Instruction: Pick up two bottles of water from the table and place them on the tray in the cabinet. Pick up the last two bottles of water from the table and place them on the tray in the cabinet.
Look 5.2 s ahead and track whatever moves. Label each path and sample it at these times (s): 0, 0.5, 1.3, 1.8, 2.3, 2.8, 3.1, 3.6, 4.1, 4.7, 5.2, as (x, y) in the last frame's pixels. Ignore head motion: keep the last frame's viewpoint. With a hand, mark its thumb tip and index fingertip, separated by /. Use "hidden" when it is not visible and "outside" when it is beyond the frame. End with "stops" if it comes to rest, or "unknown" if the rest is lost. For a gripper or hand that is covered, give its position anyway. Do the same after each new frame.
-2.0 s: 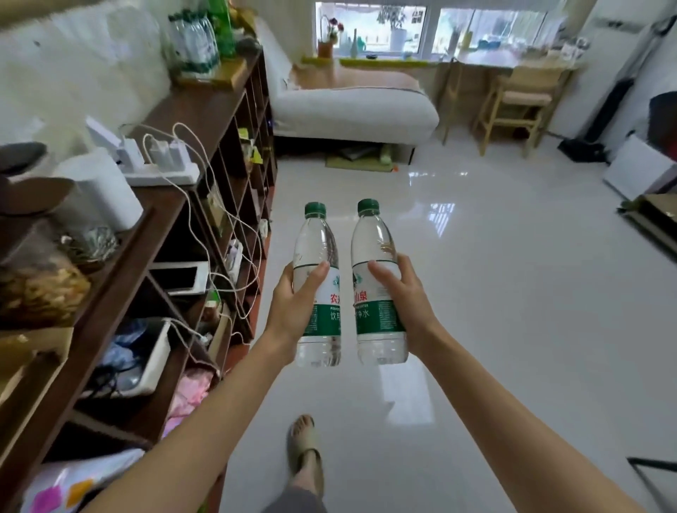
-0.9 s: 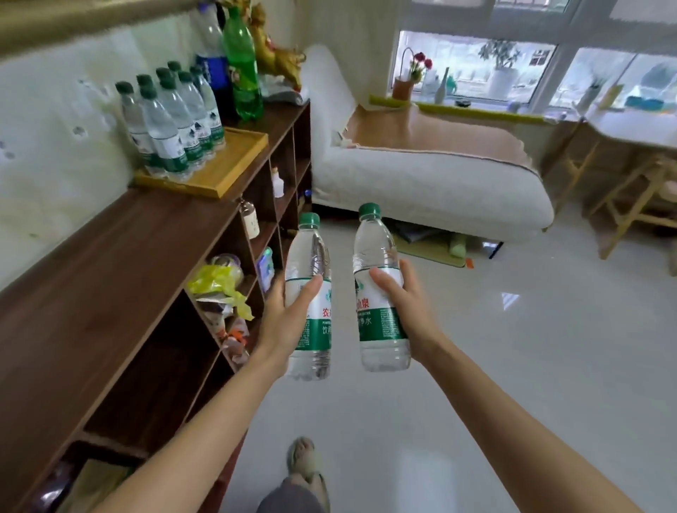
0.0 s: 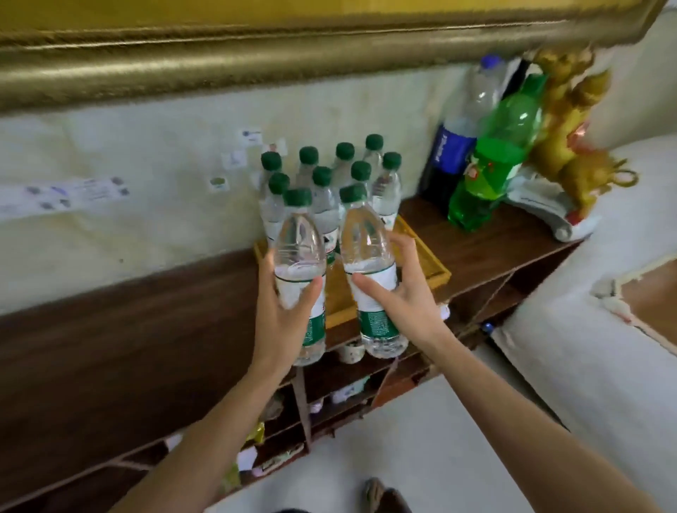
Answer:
green-capped water bottle: (301, 279) (301, 243) (298, 258) (297, 252) (298, 250) (301, 250) (301, 250) hidden hidden hidden hidden
green-capped water bottle: (371, 275) (354, 229) (350, 246) (343, 245) (336, 240) (339, 239) (339, 239) hidden hidden hidden hidden
left hand: (321, 275)/(288, 242) (318, 259)/(274, 236) (318, 288)/(279, 249) (317, 283)/(278, 255) (317, 283)/(279, 258) (311, 289)/(273, 266) (240, 387)/(222, 375) unknown
right hand: (353, 275)/(377, 237) (338, 252)/(360, 212) (339, 285)/(352, 244) (336, 288)/(348, 247) (328, 281)/(343, 242) (345, 282)/(354, 252) (295, 334)/(289, 318) outside unknown

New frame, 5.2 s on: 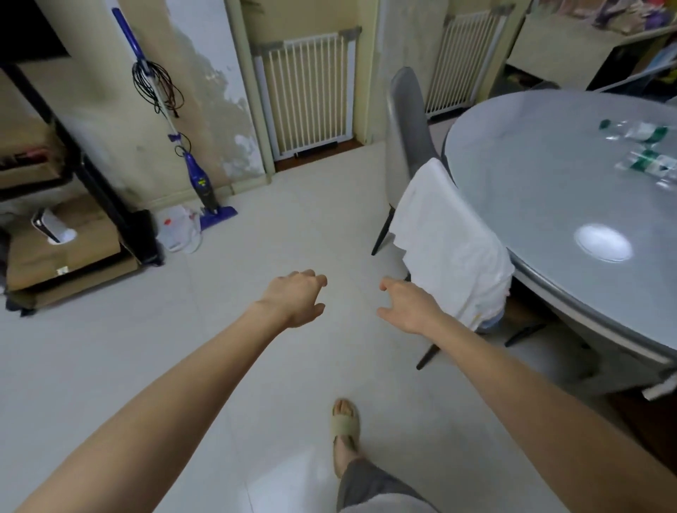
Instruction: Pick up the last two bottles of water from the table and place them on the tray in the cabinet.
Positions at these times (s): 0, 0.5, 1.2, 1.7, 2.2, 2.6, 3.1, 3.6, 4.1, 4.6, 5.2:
green-capped water bottle: (636, 131) (636, 131) (636, 131) (636, 131) (636, 131) (636, 131) (636, 131) (636, 131) (628, 137) (627, 136) (604, 60)
green-capped water bottle: (653, 165) (653, 165) (653, 165) (653, 165) (653, 165) (653, 165) (653, 165) (653, 165) (656, 165) (628, 160) (554, 62)
left hand: (323, 301)/(322, 278) (284, 152)/(279, 144) (342, 62)/(344, 60) (387, 34)/(389, 34) (465, 41)/(470, 43) (528, 46)/(537, 48) (605, 61)/(625, 62) (633, 105)/(651, 112) (614, 128)/(627, 141) (616, 129)/(628, 140) (594, 52)/(599, 64)
right hand: (379, 305)/(384, 288) (326, 149)/(328, 142) (364, 69)/(370, 67) (407, 46)/(412, 44) (470, 54)/(478, 57) (529, 61)/(540, 63) (590, 68)/(604, 69) (625, 113)/(641, 118) (650, 155)/(669, 161) (621, 149)/(631, 155) (562, 62)/(559, 53)

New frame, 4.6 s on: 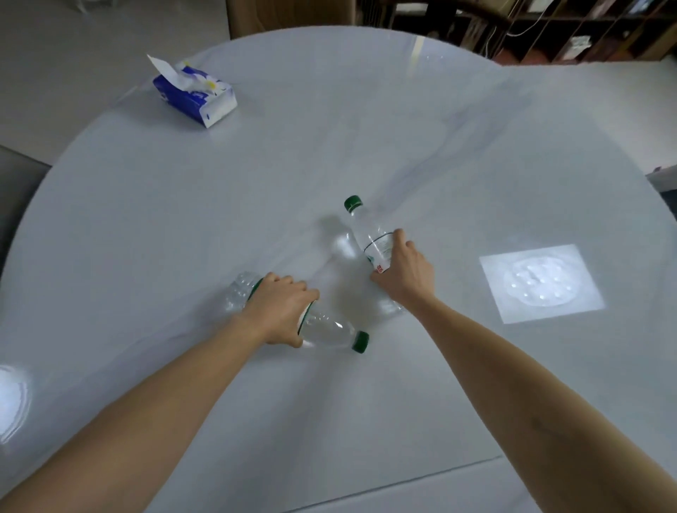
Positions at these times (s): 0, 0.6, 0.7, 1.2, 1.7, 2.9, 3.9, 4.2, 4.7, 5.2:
green-capped water bottle: (296, 313) (431, 511) outside hidden hidden outside outside outside outside outside
green-capped water bottle: (379, 252) outside outside hidden hidden outside outside outside outside outside
left hand: (303, 340)/(314, 299) outside/(453, 489) outside unknown
right hand: (376, 272)/(394, 243) outside outside unknown

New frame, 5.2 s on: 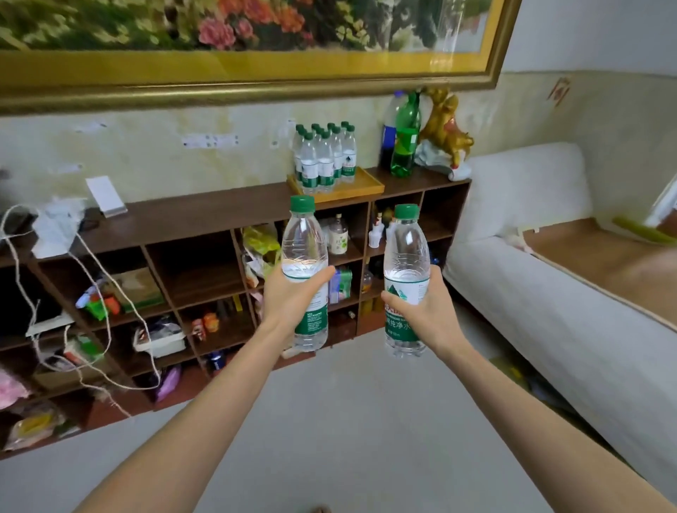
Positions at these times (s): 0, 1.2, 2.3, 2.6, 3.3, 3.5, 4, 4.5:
green-capped water bottle: (306, 275) (348, 149) (340, 165) stops
green-capped water bottle: (405, 282) (377, 149) (367, 159) (367, 159) (363, 166) (361, 167) (352, 165) (352, 164)
left hand: (335, 269)/(317, 259) (360, 148)/(346, 138) (352, 174)/(337, 168) (349, 179)/(338, 173) (348, 186)/(341, 186) (350, 187)/(340, 191) stops
right hand: (382, 292)/(408, 268) (369, 156)/(377, 147) (364, 168)/(365, 154) (365, 171)/(367, 158) (367, 181)/(368, 174) (364, 183)/(366, 175) (355, 182)/(357, 173) (357, 179)/(356, 172)

